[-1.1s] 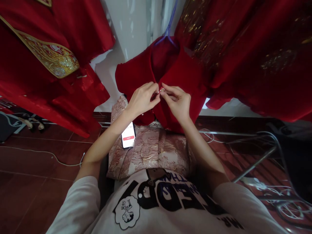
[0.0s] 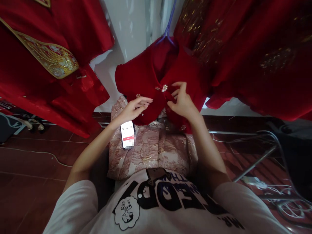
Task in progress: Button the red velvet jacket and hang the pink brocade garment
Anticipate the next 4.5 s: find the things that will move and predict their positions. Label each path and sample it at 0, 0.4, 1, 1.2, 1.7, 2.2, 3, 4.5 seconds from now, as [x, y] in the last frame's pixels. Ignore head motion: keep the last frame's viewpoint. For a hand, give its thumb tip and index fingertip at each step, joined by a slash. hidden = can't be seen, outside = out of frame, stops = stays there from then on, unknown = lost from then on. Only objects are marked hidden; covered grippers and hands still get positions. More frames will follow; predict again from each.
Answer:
left hand: [146, 106]/[152, 102] [138, 104]/[141, 99] stops
right hand: [169, 104]/[169, 86] [176, 97]/[176, 97] [151, 113]/[150, 113] [150, 113]/[152, 108] [149, 107]/[149, 106] [144, 108]/[142, 107] [140, 112]/[141, 110] [150, 104]/[146, 107]

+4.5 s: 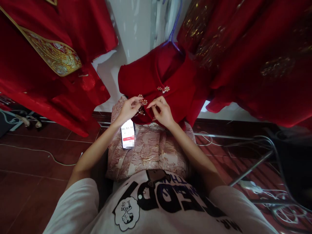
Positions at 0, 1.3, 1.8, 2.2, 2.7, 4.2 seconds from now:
left hand: [140, 104]/[144, 100] [141, 103]/[142, 101] [139, 114]/[144, 113] [141, 116]/[142, 115] [142, 118]/[142, 117] [144, 117]/[146, 114]
right hand: [152, 105]/[148, 108] [145, 100]/[145, 99] [156, 113]/[154, 115] [155, 121]/[156, 119] [149, 117]/[144, 117] [162, 103]/[159, 100]

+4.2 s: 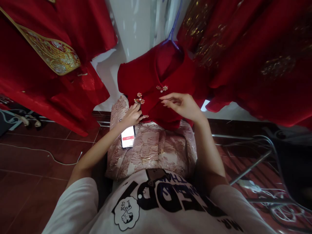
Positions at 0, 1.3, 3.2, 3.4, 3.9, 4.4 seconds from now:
red velvet jacket: [162, 85] [163, 85] [164, 75] [163, 73] [164, 74] [167, 92]
pink brocade garment: [152, 143] [152, 143] [152, 143] [154, 135] [155, 131] [156, 133]
left hand: [144, 116]/[145, 114] [142, 100]/[147, 102] [143, 94]/[140, 91] [142, 84]/[135, 81] [133, 62]/[129, 71] [136, 63]/[127, 70]
right hand: [162, 102]/[159, 100] [164, 100]/[161, 98] [159, 86]/[178, 77] [175, 86]/[191, 76] [193, 78]/[208, 71] [197, 79]/[196, 74]

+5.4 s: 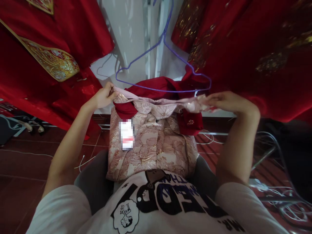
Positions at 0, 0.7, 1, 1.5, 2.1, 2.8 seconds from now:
left hand: [121, 92]/[117, 89] [146, 95]/[150, 91] [145, 95]/[148, 93] [146, 97]/[148, 94] [144, 96]/[146, 94] [146, 99]/[144, 100]
right hand: [199, 103]/[200, 104] [215, 87]/[216, 83] [217, 88]/[218, 86] [215, 79]/[217, 77] [222, 89]/[224, 83] [211, 74]/[207, 73]

